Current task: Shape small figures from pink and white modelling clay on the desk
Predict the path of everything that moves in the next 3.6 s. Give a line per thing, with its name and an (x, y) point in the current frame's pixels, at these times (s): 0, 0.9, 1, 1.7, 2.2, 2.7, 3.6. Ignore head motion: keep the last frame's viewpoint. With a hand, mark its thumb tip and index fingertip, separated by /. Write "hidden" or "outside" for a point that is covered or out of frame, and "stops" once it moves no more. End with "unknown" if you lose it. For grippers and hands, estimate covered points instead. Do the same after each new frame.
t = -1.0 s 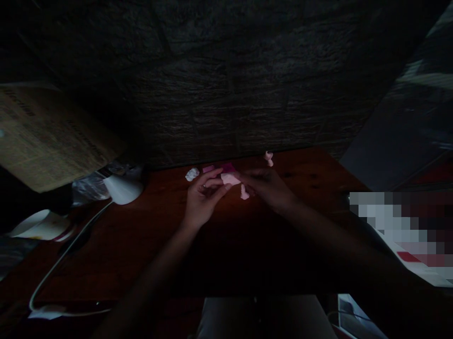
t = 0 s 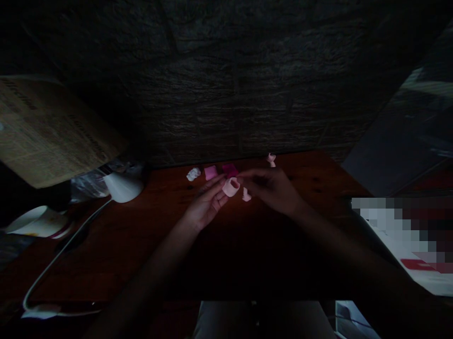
left hand: (227, 181)/(226, 177) (230, 185)/(227, 174) (229, 185)/(227, 175) (232, 185)/(229, 174) (229, 182)/(226, 173) (227, 180)/(226, 182) (186, 167)/(185, 168)

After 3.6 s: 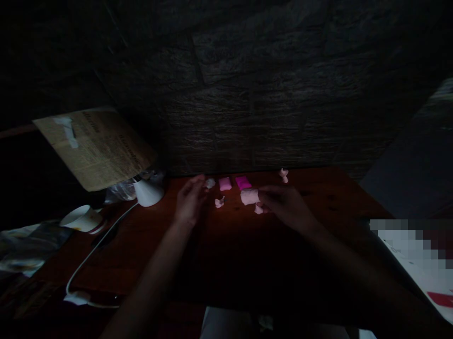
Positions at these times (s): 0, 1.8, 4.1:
pale pink hollow clay piece: (250, 197) (244, 204) (244, 206)
newspaper-print lampshade: (97, 148) (99, 139) (106, 170)
left hand: (206, 179)/(204, 179) (119, 173)/(58, 139) (86, 200)/(92, 187)
right hand: (258, 194)/(251, 196) (253, 201)/(247, 206) (250, 200)/(247, 204)

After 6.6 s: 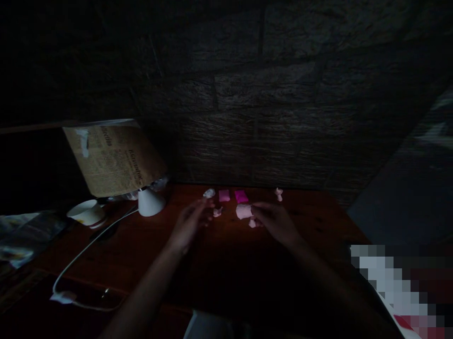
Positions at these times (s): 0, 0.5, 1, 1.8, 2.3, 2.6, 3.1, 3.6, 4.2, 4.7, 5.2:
pale pink hollow clay piece: (244, 211) (251, 205) (250, 209) (245, 216) (247, 210) (248, 207) (253, 207) (251, 211) stops
left hand: (204, 199)/(206, 204) (253, 214)/(249, 216) (246, 209)/(244, 217) (241, 206)/(247, 209) (241, 205)/(247, 205) (242, 204)/(246, 207) (248, 217)/(245, 204) (251, 220)/(251, 208) stops
right hand: (250, 209)/(246, 209) (257, 201)/(255, 206) (252, 207)/(252, 209) (245, 216)/(249, 220) (249, 208)/(249, 213) (253, 202)/(252, 208) (251, 211)/(251, 205) (251, 216)/(249, 209) (252, 217)/(248, 211) stops

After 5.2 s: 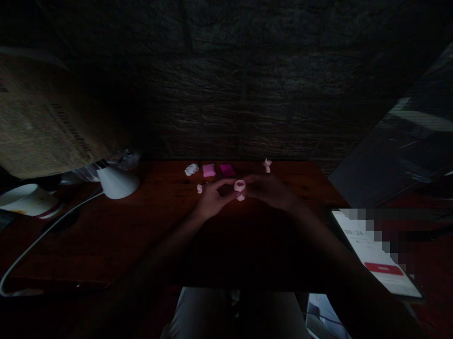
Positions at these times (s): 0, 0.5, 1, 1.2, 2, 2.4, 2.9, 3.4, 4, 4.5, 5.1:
pale pink hollow clay piece: (239, 186) (239, 185) (238, 183) (236, 181) (222, 213) stops
small pale pink clay lump: (200, 189) (200, 189) (200, 189) (200, 189) (202, 186) (208, 179) (226, 187) (228, 185) (227, 187) (238, 178) (231, 183)
left hand: (239, 193)/(238, 183) (240, 191)/(238, 182) (239, 190)/(236, 180) (237, 188)/(234, 177) (207, 191)/(206, 183) (211, 187)/(211, 172) (227, 194)/(228, 169) (230, 191)/(233, 180) (234, 195)/(231, 180) (217, 186)/(218, 183) (228, 184)/(232, 183)
right hand: (240, 191)/(237, 187) (250, 181)/(248, 180) (251, 181)/(246, 180) (250, 185)/(243, 174) (223, 222)/(220, 211) (236, 198)/(231, 189) (226, 188)/(221, 183) (231, 187)/(226, 183) (230, 187)/(227, 181) (243, 177)/(240, 172) (228, 187)/(226, 181)

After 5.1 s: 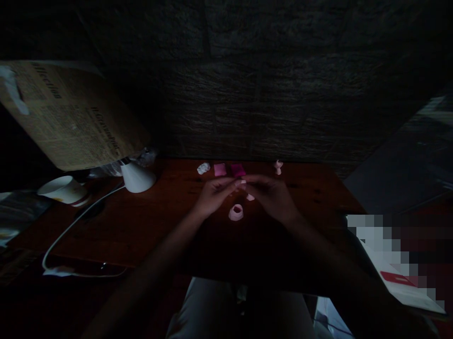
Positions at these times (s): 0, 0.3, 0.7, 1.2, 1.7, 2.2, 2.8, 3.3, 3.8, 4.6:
small pale pink clay lump: (243, 183) (242, 182) (241, 180) (236, 181) (234, 181) (236, 179) (237, 182) (233, 184) (233, 180) (238, 178)
left hand: (240, 183)/(244, 182) (241, 184)/(243, 179) (236, 178)/(237, 177) (242, 188)/(241, 175) (240, 184)/(239, 173) (242, 186)/(241, 173) (242, 185)/(244, 174) (240, 185)/(238, 178) stops
right hand: (240, 186)/(238, 180) (240, 186)/(238, 182) (243, 183)/(241, 179) (244, 182)/(239, 179) (242, 185)/(240, 180) (244, 183)/(239, 181) (243, 186)/(238, 185) (238, 191)/(235, 190) (238, 188)/(235, 187) (244, 181)/(242, 178)

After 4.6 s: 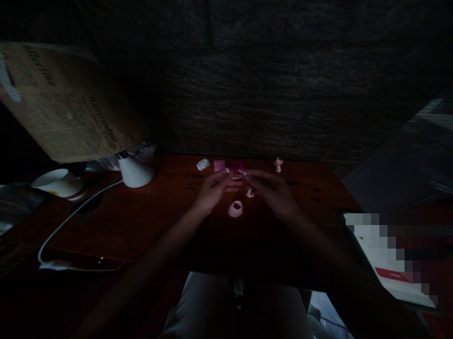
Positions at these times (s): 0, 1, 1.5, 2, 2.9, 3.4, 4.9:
small pale pink clay lump: (239, 174) (242, 176) (246, 180) (245, 185) (245, 186) (244, 176) (245, 176)
left hand: (237, 172)/(239, 173) (244, 181)/(245, 185) (244, 182)/(247, 185) (242, 185)/(243, 182) (242, 184)/(244, 182) (243, 181)/(245, 174) (243, 178)/(246, 170)
right hand: (245, 177)/(242, 174) (243, 182)/(237, 174) (242, 187)/(237, 174) (241, 192)/(234, 179) (244, 192)/(237, 182) (245, 178)/(243, 175) (243, 180)/(241, 175)

